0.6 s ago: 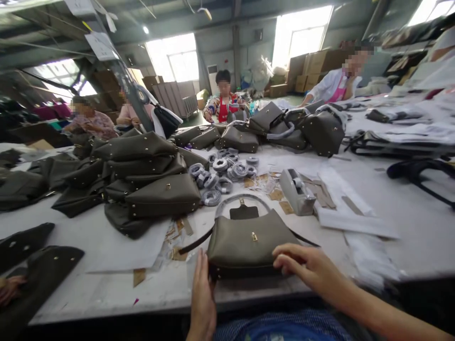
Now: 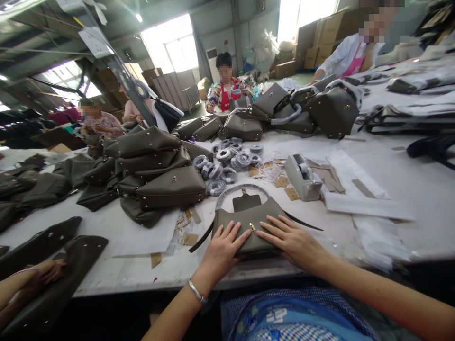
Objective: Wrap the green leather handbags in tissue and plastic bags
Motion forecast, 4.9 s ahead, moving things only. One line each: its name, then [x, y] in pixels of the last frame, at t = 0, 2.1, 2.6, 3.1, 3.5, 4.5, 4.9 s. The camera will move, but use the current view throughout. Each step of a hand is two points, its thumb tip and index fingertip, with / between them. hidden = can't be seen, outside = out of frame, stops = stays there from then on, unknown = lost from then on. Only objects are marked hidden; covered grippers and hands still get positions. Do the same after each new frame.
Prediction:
green leather handbag: [250, 230] [265, 219] [256, 235] [251, 225] stops
white tissue sheet: hidden [312, 140] [271, 182] [246, 230] [249, 229] [254, 230] [255, 230]
right hand: [276, 243]/[256, 231] [320, 130]/[322, 134] [281, 210]/[271, 213] [256, 248]/[248, 229] [259, 249]/[246, 227] [265, 245]/[256, 236] [265, 245]/[258, 240]

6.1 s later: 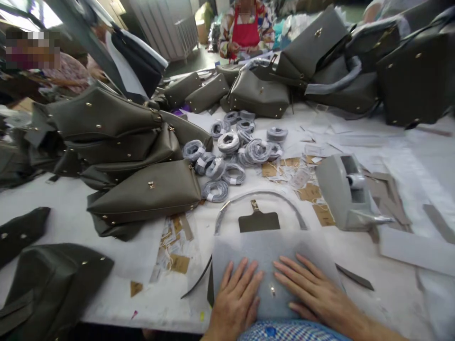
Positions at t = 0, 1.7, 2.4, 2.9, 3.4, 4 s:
green leather handbag: [269, 273] [269, 273] [272, 270] [274, 268] [268, 259] [272, 265]
white tissue sheet: [272, 270] hidden hidden [279, 269] [279, 264] [281, 275]
left hand: [255, 295]/[262, 274] [257, 260]/[248, 252] unknown

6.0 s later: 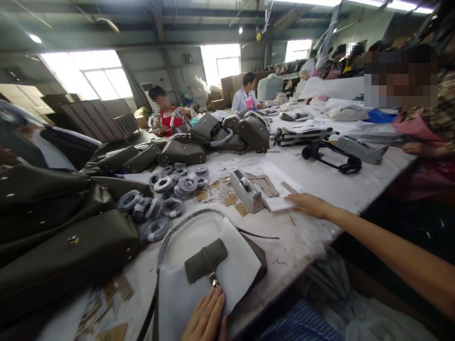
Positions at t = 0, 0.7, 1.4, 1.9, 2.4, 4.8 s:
white rectangular foam pad: [283, 202] [218, 273] [219, 276] [220, 277] [213, 284] hidden
left hand: [217, 312]/[227, 294] [227, 325]/[229, 307] unknown
right hand: [296, 206]/[287, 199] [217, 301]/[203, 286] unknown

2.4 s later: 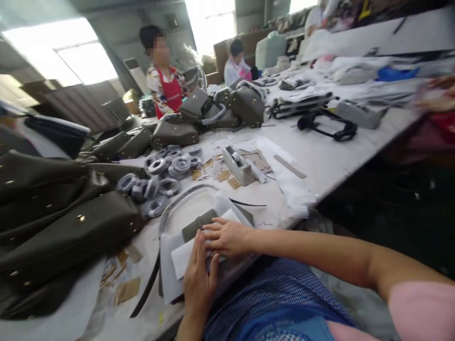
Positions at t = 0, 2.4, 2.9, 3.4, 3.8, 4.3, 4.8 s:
white rectangular foam pad: [203, 242] hidden hidden [214, 235] [207, 236] stops
white foam roll: hidden hidden hidden [307, 243] [240, 300] [228, 259] [220, 268]
right hand: [211, 254]/[201, 247] [312, 233]/[314, 231] [321, 219]/[322, 216] [318, 263]/[298, 258] [269, 284]/[256, 273] [243, 249]/[233, 250] [241, 264]/[225, 262]

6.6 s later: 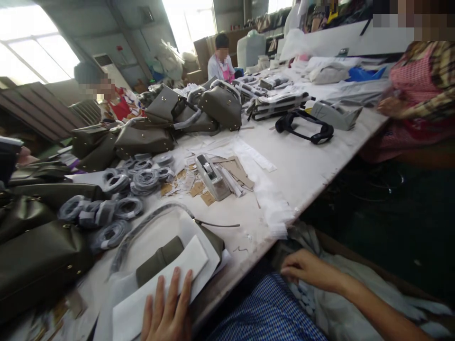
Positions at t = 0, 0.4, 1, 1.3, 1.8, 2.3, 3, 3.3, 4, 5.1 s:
green leather handbag: [165, 270] [165, 270] [161, 274] [159, 278] [153, 278] [148, 278] [145, 277] [141, 280] [153, 275] [161, 276]
white tissue sheet: [164, 284] [164, 284] [164, 284] [164, 284] [149, 302] [140, 298] [137, 296] [130, 306] [154, 291] [165, 287]
white rectangular foam pad: [164, 287] [162, 285] [160, 293] [157, 294] [146, 301] [131, 309] [129, 302] [125, 306] [148, 292] [162, 292]
thin translucent wrapping strip: hidden hidden hidden hidden hidden [270, 208] [242, 241] [239, 261] hidden [203, 220]
left hand: [182, 302]/[191, 276] [180, 302]/[189, 276] [178, 306]/[186, 277] [175, 307]/[182, 280] [181, 303]/[170, 289] [165, 308]/[154, 297] [161, 308]/[147, 296] [159, 309]/[143, 296] [168, 310]/[168, 287] [181, 310]/[184, 290]
right hand: [282, 266]/[285, 275] [276, 195]/[271, 192] [224, 253]/[224, 243] [202, 262]/[199, 268] [188, 270]/[196, 263] [268, 189]/[263, 184] [229, 269]/[226, 270] [231, 240]/[232, 221] unknown

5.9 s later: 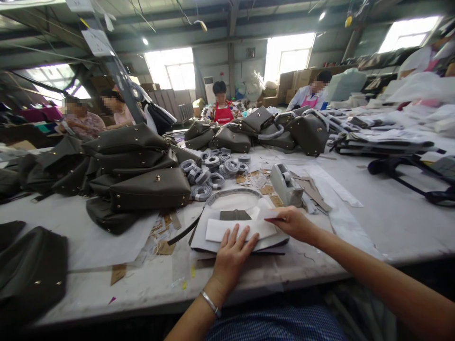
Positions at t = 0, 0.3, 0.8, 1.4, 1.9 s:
thin translucent wrapping strip: [267, 213] [268, 239] [273, 247] [276, 248] [273, 244]
left hand: [248, 249]/[258, 236] [248, 247]/[256, 235] [265, 255]/[262, 230] [266, 251]/[266, 233] [264, 249]/[266, 235]
right hand: [268, 219]/[259, 218] [280, 246]/[261, 240] [279, 254]/[264, 248] [275, 237]/[262, 230] [249, 218]/[253, 215]

